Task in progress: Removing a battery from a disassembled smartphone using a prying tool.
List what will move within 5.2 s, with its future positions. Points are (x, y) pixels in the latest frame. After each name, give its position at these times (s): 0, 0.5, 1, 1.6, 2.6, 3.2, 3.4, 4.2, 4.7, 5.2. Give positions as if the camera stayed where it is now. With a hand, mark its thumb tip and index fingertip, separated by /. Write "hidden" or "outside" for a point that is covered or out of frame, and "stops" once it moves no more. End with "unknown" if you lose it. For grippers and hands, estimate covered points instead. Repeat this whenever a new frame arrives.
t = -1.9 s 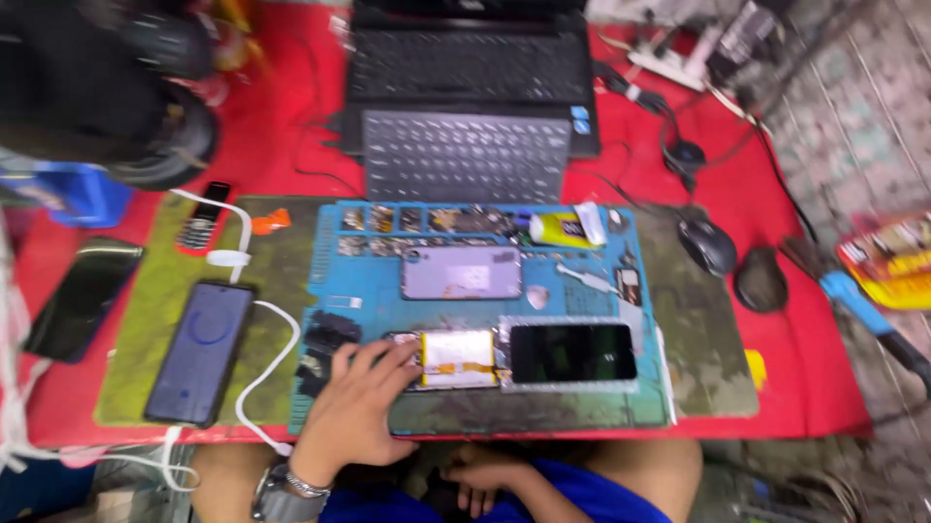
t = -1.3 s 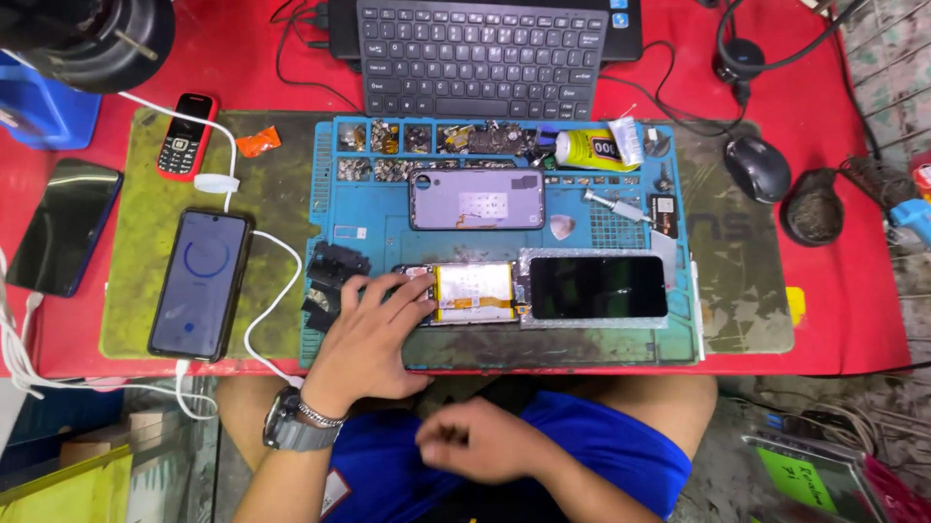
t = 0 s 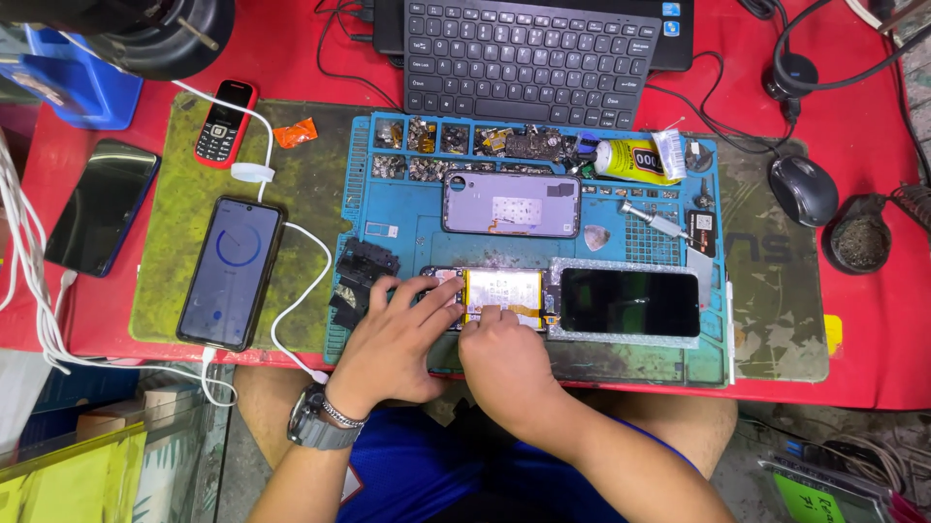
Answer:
right hand: (481, 341)/(487, 342) (477, 338)/(485, 336) (476, 339)/(484, 336) (489, 353)/(476, 335) (549, 344)/(579, 296) (635, 331)/(683, 302) (635, 332)/(681, 304) (591, 339)/(636, 279) (598, 348)/(638, 297) (619, 351)/(635, 327)

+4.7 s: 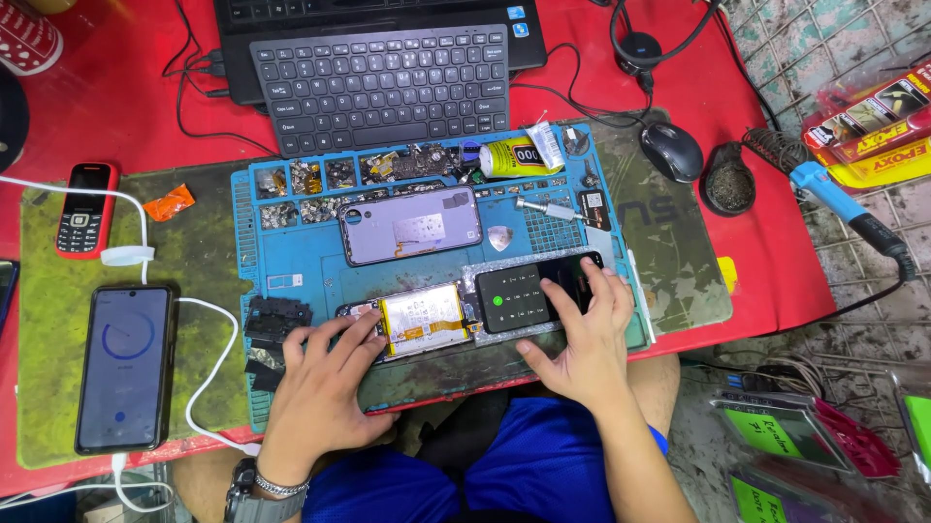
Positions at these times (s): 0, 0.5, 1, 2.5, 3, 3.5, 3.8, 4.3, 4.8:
right hand: (518, 344)/(544, 286) (537, 343)/(547, 315) (529, 336)/(550, 289) (502, 334)/(521, 276) (503, 344)/(518, 299) (502, 347)/(516, 308) (488, 337)/(506, 287) (498, 351)/(511, 324) (499, 336)/(516, 284)

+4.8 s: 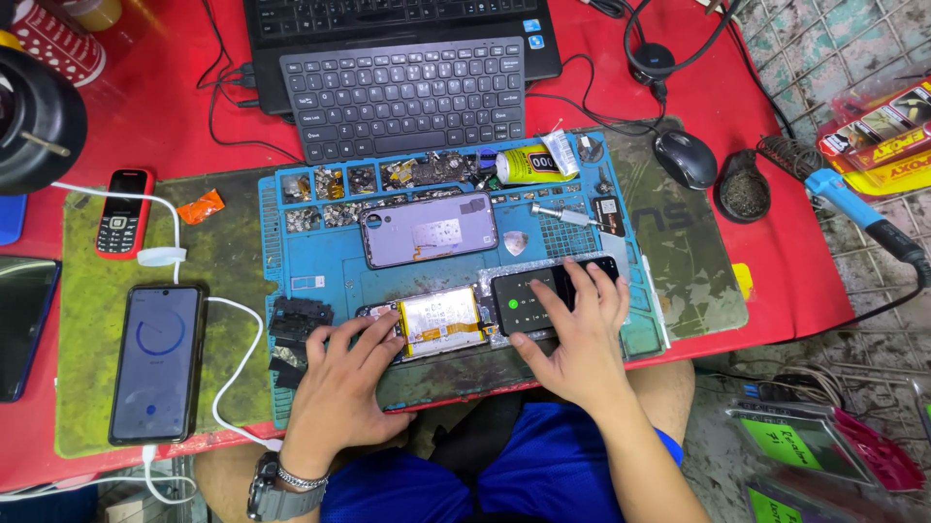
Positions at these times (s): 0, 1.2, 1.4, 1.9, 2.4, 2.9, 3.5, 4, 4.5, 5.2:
right hand: (514, 336)/(531, 286) (534, 337)/(552, 299) (538, 342)/(554, 308) (530, 350)/(545, 320) (515, 356)/(528, 325) (500, 409)/(506, 396) (480, 371)/(516, 314) (481, 370)/(515, 316) (482, 370)/(515, 316) (481, 370)/(503, 317)

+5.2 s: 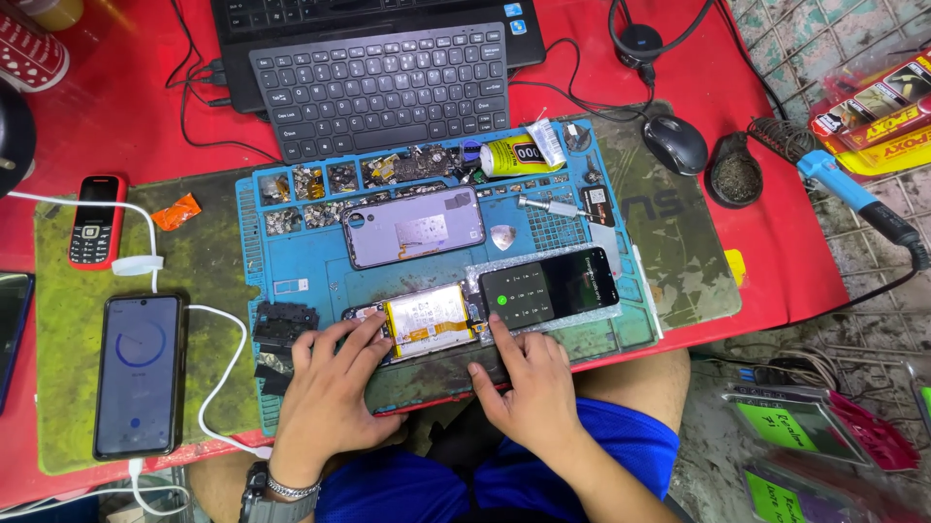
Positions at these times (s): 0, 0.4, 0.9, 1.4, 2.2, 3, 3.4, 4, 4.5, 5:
left hand: (402, 414)/(386, 345) (402, 413)/(387, 345) (403, 415)/(386, 345) (402, 414)/(386, 345) (388, 423)/(376, 350) (363, 339)/(364, 329) (349, 330)/(363, 332) (357, 319)/(367, 335) (353, 321)/(363, 338) (378, 349)/(371, 350)
right hand: (474, 369)/(495, 315) (475, 369)/(500, 312) (474, 369)/(495, 315) (474, 371)/(495, 316) (661, 265)/(658, 258) stops

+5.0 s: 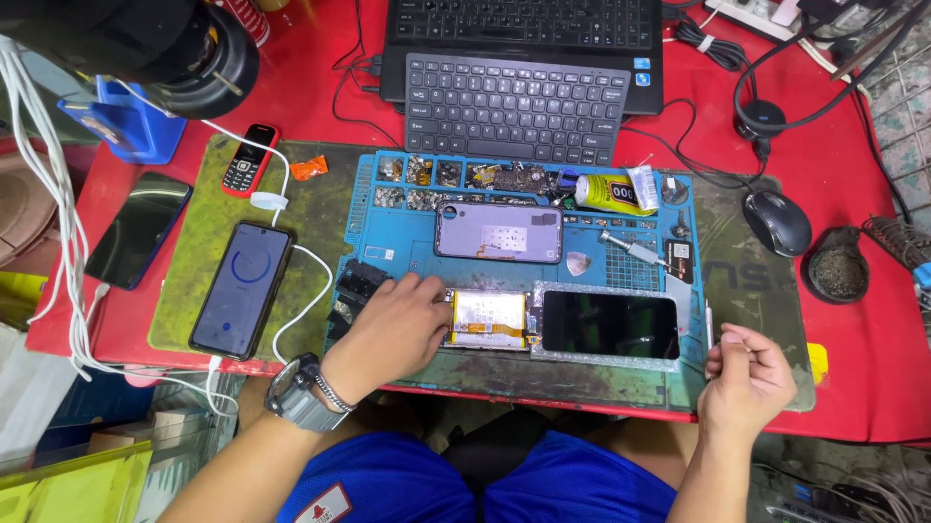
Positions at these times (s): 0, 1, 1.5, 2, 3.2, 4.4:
replacement phone screen in bubble wrap: (610, 325) (610, 325) (610, 325) (612, 331) (601, 327) (660, 297)
left hand: (442, 328)/(435, 328) (425, 325)/(435, 322) (446, 330)/(448, 324) (453, 348)/(450, 319) (455, 347)/(450, 320) (454, 345)/(445, 305)
right hand: (734, 335)/(732, 329) (732, 332)/(730, 327) (725, 332)/(727, 324) (606, 369)/(596, 304) (594, 369)/(591, 316) (588, 339)/(597, 292)

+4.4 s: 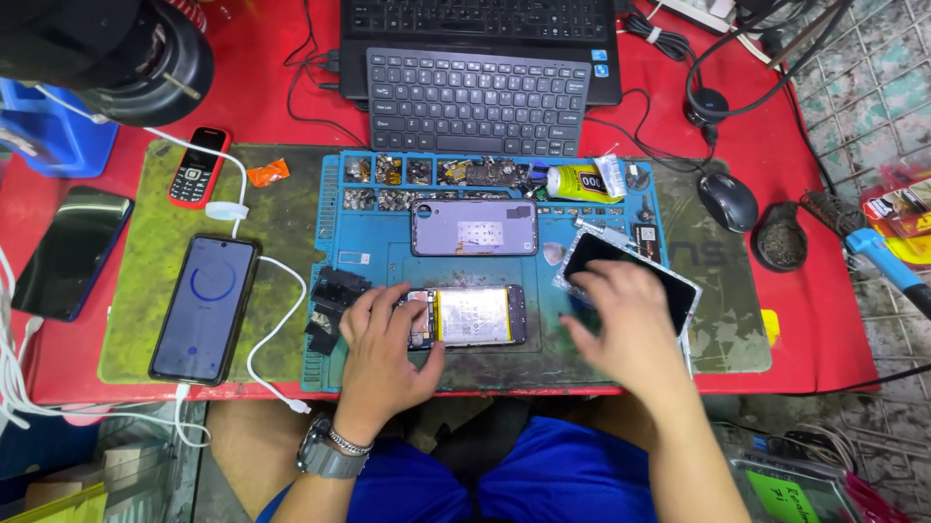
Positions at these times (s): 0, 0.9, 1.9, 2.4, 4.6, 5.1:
disassembled smartphone body with silver battery: (461, 317) (450, 301) (415, 334) (415, 324) (450, 300) (450, 300)
left hand: (437, 347)/(425, 308) (418, 326)/(415, 287) (409, 309)/(415, 304) (408, 312)/(411, 293) outside outside
right hand: (567, 328)/(572, 282) (445, 362)/(490, 300) (575, 337)/(578, 325) (686, 358)/(687, 352) unknown

